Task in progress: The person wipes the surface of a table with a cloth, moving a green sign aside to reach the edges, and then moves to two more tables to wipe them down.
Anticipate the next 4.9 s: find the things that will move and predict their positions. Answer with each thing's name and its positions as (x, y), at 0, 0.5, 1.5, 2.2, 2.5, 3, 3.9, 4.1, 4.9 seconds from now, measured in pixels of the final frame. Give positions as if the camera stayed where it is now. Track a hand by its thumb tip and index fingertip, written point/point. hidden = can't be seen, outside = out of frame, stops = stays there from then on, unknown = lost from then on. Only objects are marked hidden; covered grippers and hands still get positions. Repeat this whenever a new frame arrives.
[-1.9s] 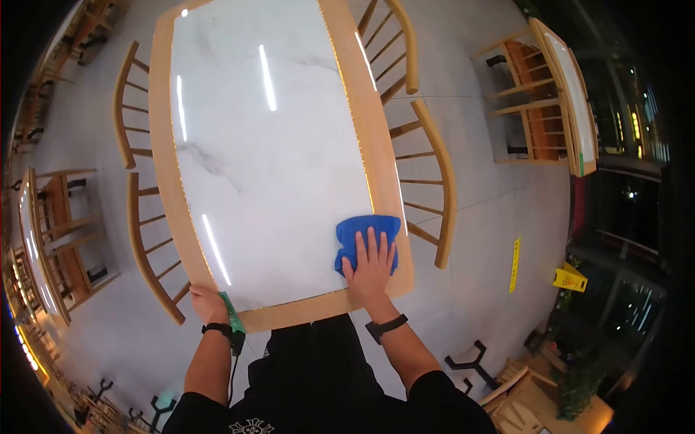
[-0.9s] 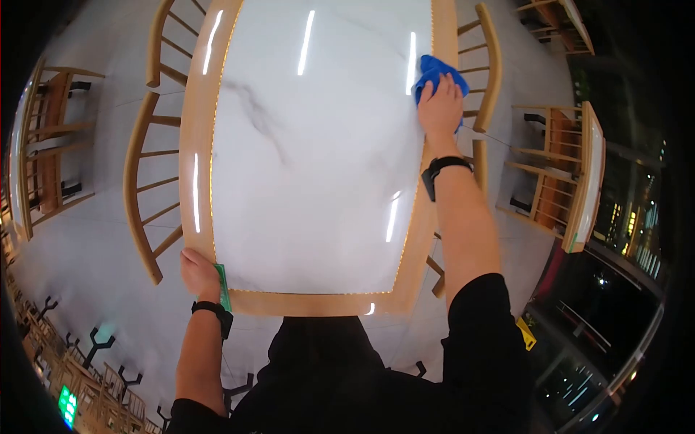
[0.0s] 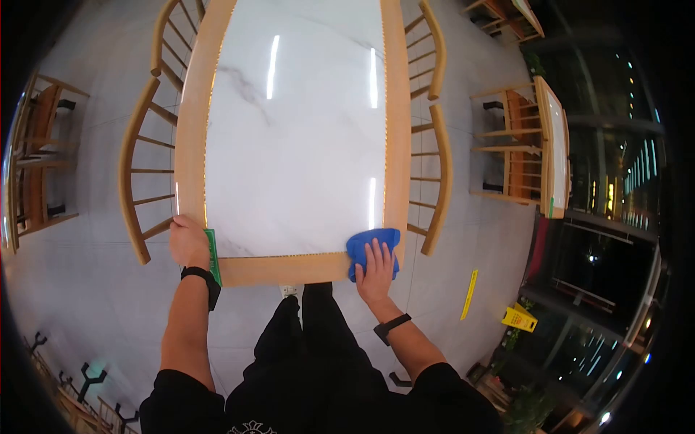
blue cleaning cloth: (372, 253) (359, 116) (352, 158) (311, 172) (296, 80) (292, 40) (254, 257) (232, 211) (211, 39)
right hand: (358, 264)/(368, 245) (348, 122)/(352, 103) (339, 170)/(346, 149) (297, 191)/(297, 165) (283, 88)/(286, 68) (278, 41)/(288, 27) (260, 287)/(240, 269) (243, 239)/(218, 223) (197, 48)/(203, 31)

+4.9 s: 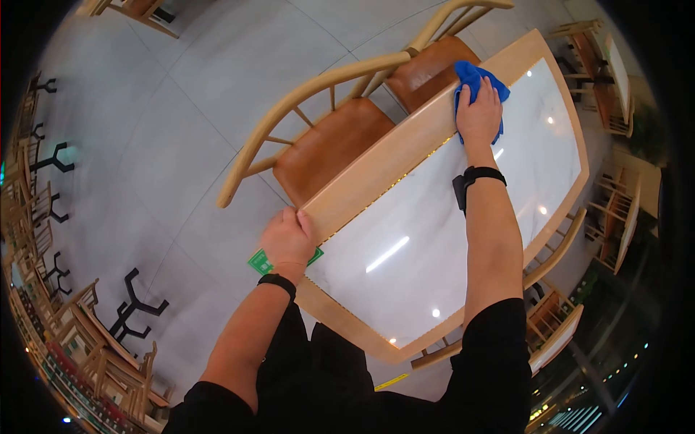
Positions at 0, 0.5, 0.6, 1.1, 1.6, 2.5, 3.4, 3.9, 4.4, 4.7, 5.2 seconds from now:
blue cleaning cloth: (480, 95) (411, 151) (384, 177) (271, 271) (352, 324) (449, 121) (382, 336) (400, 312) (339, 198) (377, 250) (394, 349)
left hand: (299, 212)/(296, 218) (303, 211)/(296, 218) (301, 211)/(297, 214) (212, 230)/(232, 224) (280, 223)/(282, 232) (278, 223)/(278, 233) (285, 223)/(278, 231) (280, 220)/(276, 227) (279, 221)/(278, 229) (281, 221)/(278, 227) (286, 226)/(278, 232)
right hand: (465, 86)/(481, 76) (391, 147)/(411, 129) (363, 174)/(383, 154) (260, 284)/(256, 267) (335, 333)/(344, 319) (433, 108)/(454, 97) (366, 333)/(388, 330) (381, 313)/(402, 302) (310, 209)/(324, 182) (353, 255)/(376, 238) (379, 347)/(398, 343)

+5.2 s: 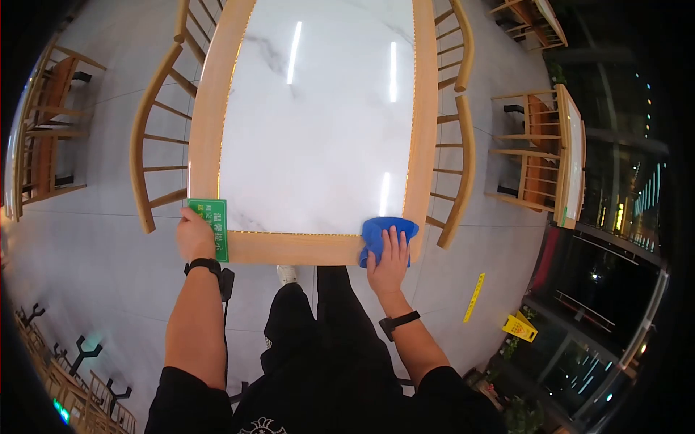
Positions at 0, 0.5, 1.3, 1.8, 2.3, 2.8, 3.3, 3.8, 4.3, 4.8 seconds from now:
blue cleaning cloth: (388, 241) (409, 95) (395, 120) (350, 189) (324, 44) (310, 42) (229, 190) (210, 80) (237, 21) (222, 104)
right hand: (372, 251)/(386, 231) (397, 89)/(410, 76) (382, 119)/(397, 104) (337, 202)/(343, 175) (309, 45)/(317, 27) (294, 44)/(307, 28) (226, 217)/(214, 190) (204, 93)/(194, 75) (220, 27)/(227, 9) (209, 118)/(208, 93)

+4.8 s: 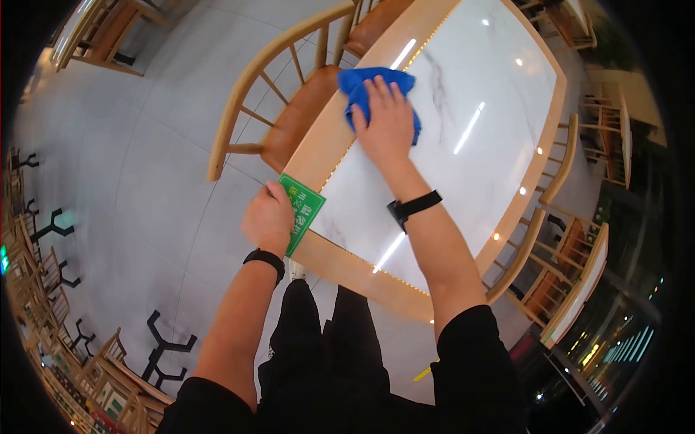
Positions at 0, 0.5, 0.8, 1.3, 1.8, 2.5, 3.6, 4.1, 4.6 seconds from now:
blue cleaning cloth: (379, 103) (334, 181) (370, 95) (408, 35) (349, 157) (350, 215) (504, 213) (463, 280) (506, 154)
right hand: (356, 107)/(371, 81) (320, 205)/(319, 171) (357, 105)/(357, 75) (389, 31)/(405, 15) (326, 170)/(339, 139) (330, 236)/(336, 202) (503, 206)/(517, 207) (460, 275)/(478, 271) (502, 141)/(517, 139)

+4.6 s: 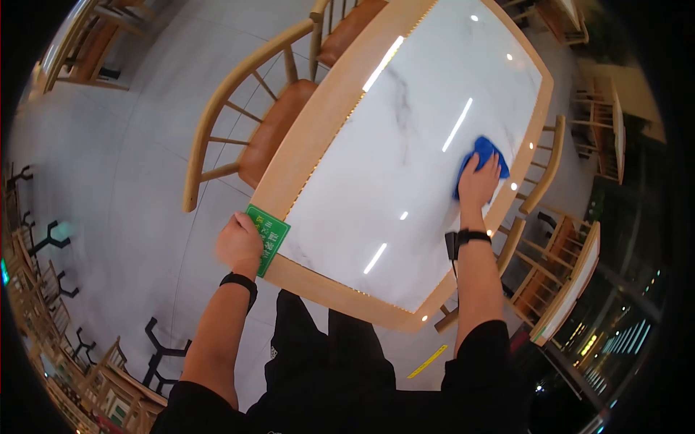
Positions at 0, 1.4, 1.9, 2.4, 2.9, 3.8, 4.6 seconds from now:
blue cleaning cloth: (480, 167) (371, 165) (437, 75) (415, 219) (401, 258) (479, 105) (416, 310)
right hand: (476, 155)/(494, 151) (359, 180)/(361, 148) (423, 68)/(442, 58) (397, 216)/(419, 201) (386, 257)/(406, 240) (471, 97)/(489, 94) (406, 307)/(426, 299)

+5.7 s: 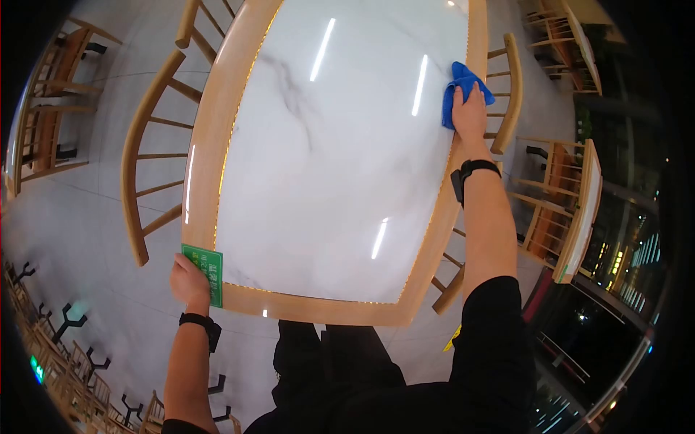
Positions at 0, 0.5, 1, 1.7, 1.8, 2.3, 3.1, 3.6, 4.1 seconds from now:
blue cleaning cloth: (465, 95) (432, 244) (388, 307) (444, 69) (447, 59) (436, 120) (346, 293) (387, 102) (404, 37)
right hand: (458, 87)/(475, 82) (420, 243)/(441, 229) (373, 312)/(390, 296) (431, 57)/(451, 50) (435, 47)/(454, 43) (423, 113)/(444, 102) (330, 303)/(337, 278) (369, 98)/(381, 74) (388, 25)/(410, 19)

